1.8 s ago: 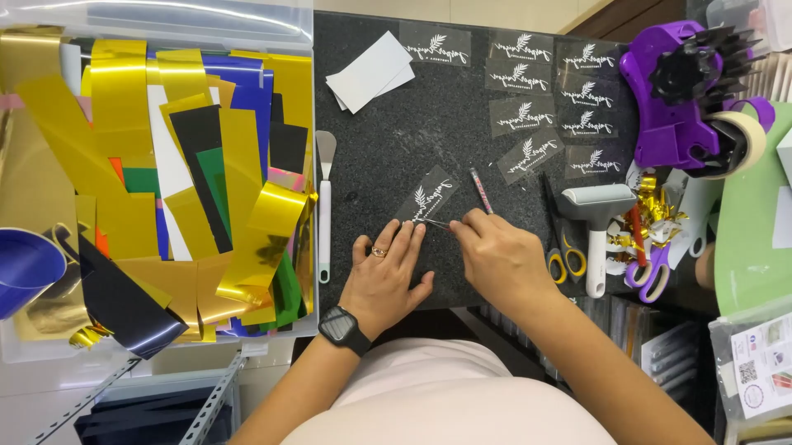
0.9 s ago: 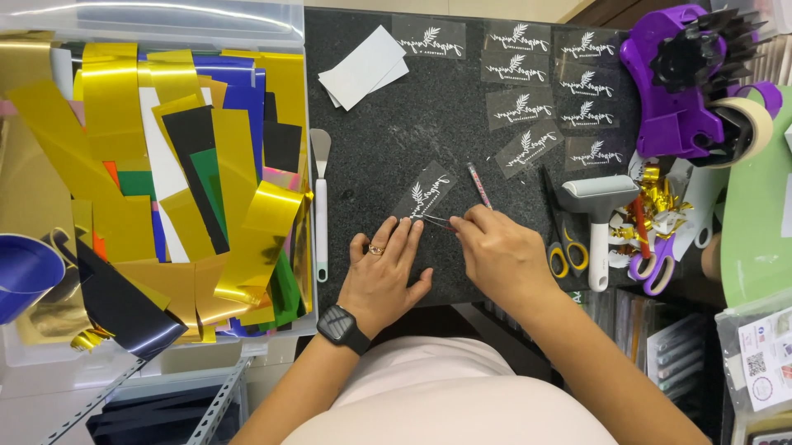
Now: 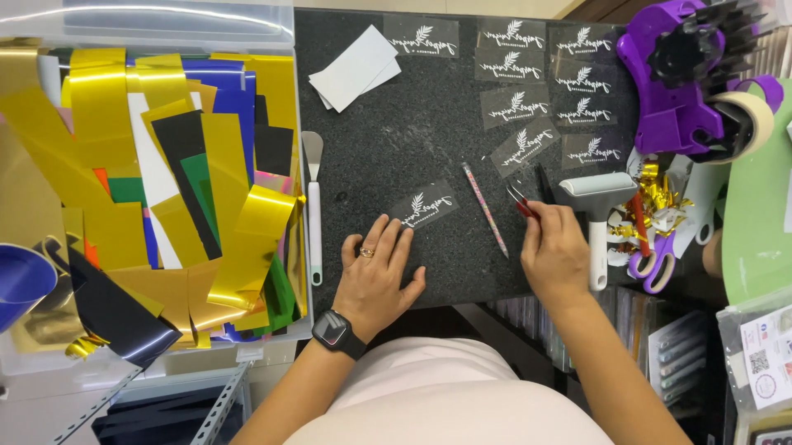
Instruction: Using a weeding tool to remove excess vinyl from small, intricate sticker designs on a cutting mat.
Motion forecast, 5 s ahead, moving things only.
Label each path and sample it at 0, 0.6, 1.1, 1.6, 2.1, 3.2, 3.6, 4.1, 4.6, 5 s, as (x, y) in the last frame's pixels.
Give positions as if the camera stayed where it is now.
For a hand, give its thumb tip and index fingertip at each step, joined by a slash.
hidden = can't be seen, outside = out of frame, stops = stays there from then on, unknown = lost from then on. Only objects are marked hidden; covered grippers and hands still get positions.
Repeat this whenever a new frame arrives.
pink patterned weeding pen: (486, 209) (507, 193) (542, 188) (541, 189) (539, 189) (537, 196) (557, 189) (567, 200) (562, 247) (541, 273)
clear sticker with leaf and lettering: (423, 208) (423, 209) (423, 209) (423, 209) (423, 209) (423, 209) (423, 216) (433, 264) stops
left hand: (422, 267)/(412, 232) (457, 284)/(460, 234) (457, 284)/(457, 233) (457, 282)/(456, 234) (456, 282)/(456, 234) (456, 282)/(455, 234) (460, 286)/(455, 239) (438, 298)/(441, 300) (433, 307)/(436, 302) (430, 308)/(438, 299)
right hand: (534, 216)/(531, 205) (489, 225)/(500, 228) (464, 210)/(465, 201) (458, 210)/(461, 212) (459, 208)/(461, 210) (458, 214)/(459, 214) (492, 187)/(483, 184) (489, 188)/(480, 184) (470, 239)/(472, 232) (454, 271)/(465, 257)

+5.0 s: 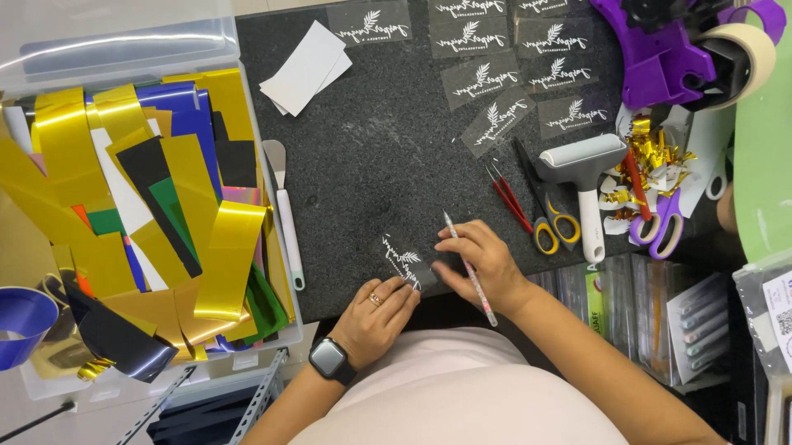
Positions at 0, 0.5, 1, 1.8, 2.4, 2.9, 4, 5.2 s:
pink patterned weeding pen: (470, 268) (490, 257) (499, 267) (566, 174) (566, 150) (595, 160) (556, 185) (527, 184)
clear sticker with leaf and lettering: (406, 262) (399, 262) (417, 252) (514, 230) (518, 226) (516, 224) (429, 178) (431, 185)
left hand: (408, 303)/(417, 294) (410, 303)/(410, 305) (422, 299)/(424, 302) (507, 281)/(499, 284) (498, 274)/(494, 273) (496, 275)/(503, 273) (401, 198)/(391, 192) (406, 203)/(396, 199)
right hand: (433, 263)/(439, 248) (445, 248)/(454, 248) (442, 261)/(465, 255) (508, 188)/(530, 166) (520, 187)/(531, 157) (533, 192)/(566, 165) (530, 167)/(537, 169) (468, 178)/(495, 169)

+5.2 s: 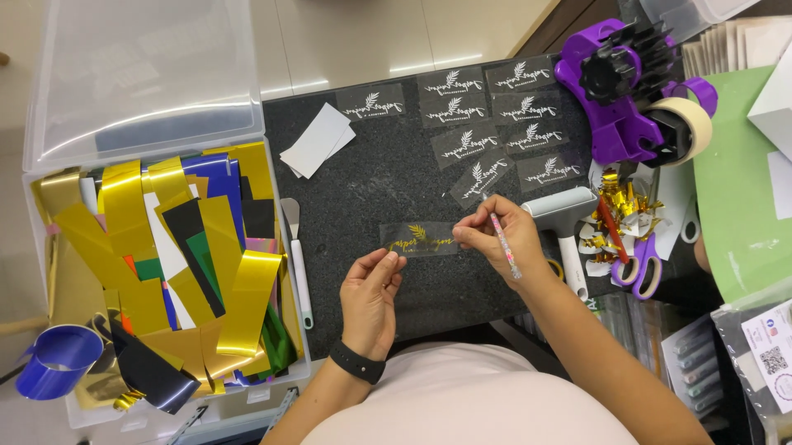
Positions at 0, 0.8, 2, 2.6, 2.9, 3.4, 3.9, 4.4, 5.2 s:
pink patterned weeding pen: (501, 237) (494, 229) (488, 224) (490, 229) (477, 237) (447, 255) (452, 269) (493, 249) (493, 284)
clear sticker with leaf and lettering: (418, 239) (415, 236) (408, 233) (400, 245) (399, 242) (409, 241) (407, 238) (390, 209) (379, 140)
left hand: (396, 255)/(387, 251) (390, 251)/(382, 247) (383, 249)/(374, 245) (393, 259)/(382, 262) (383, 260)/(372, 260) (390, 261)/(381, 261) (387, 261)/(376, 260) (381, 229)/(367, 229) (416, 148)/(418, 131)
right hand: (451, 232)/(473, 224) (445, 227)/(468, 216) (439, 225)/(458, 213) (442, 219)/(457, 213) (431, 232)/(463, 209) (404, 260)/(440, 232) (424, 267)/(448, 249) (465, 232)/(483, 233) (475, 266)/(487, 268)

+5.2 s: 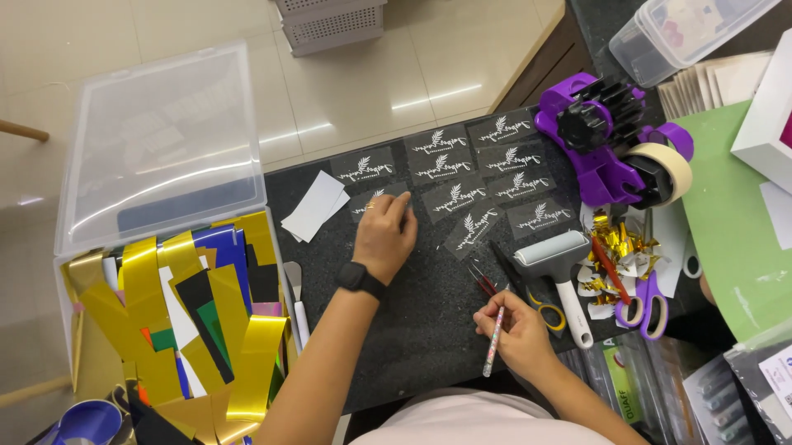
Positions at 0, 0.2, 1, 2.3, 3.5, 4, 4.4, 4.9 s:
pink patterned weeding pen: (496, 335) (497, 333) (481, 349) (477, 337) (465, 349) (464, 351) (467, 342) (468, 342)
white rectangular vinyl piece: (313, 205) (324, 195) (320, 210) (384, 310) stops
left hand: (408, 209)/(409, 193) (333, 200)/(315, 176) (323, 203)/(319, 171) (413, 340)/(412, 317) stops
right hand: (477, 318)/(489, 318) (474, 315)/(486, 321) (458, 332)/(471, 336) (441, 320)/(433, 310) (420, 323)/(433, 338) (417, 325)/(433, 343) (418, 323)/(427, 336) (423, 321)/(433, 336)

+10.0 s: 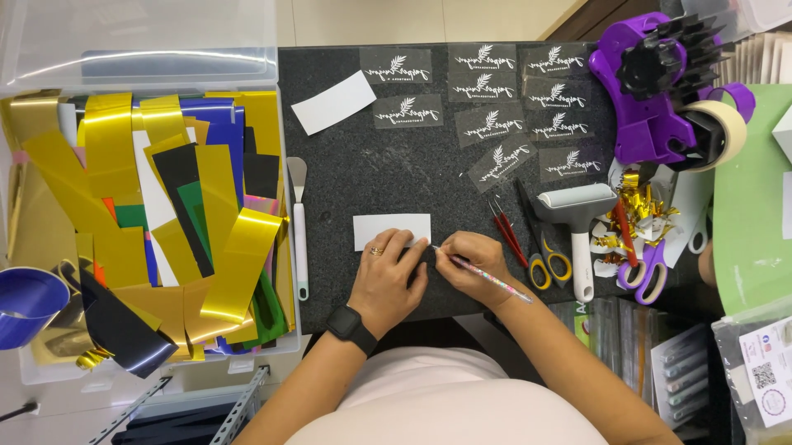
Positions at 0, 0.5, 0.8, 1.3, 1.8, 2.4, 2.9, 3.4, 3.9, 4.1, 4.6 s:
pink patterned weeding pen: (484, 274) (483, 276) (483, 276) (482, 275) (482, 275) (484, 268) (486, 266) (483, 266) (485, 270) (487, 273) (486, 258)
left hand: (423, 263)/(427, 242) (422, 264)/(428, 243) (421, 265)/(428, 244) (422, 264)/(429, 243) (422, 263)/(430, 244) (421, 257)/(428, 245) (426, 242)/(425, 245) (428, 240)/(421, 245) (409, 234)/(405, 239) (421, 237)/(417, 240) (426, 239)/(421, 243)

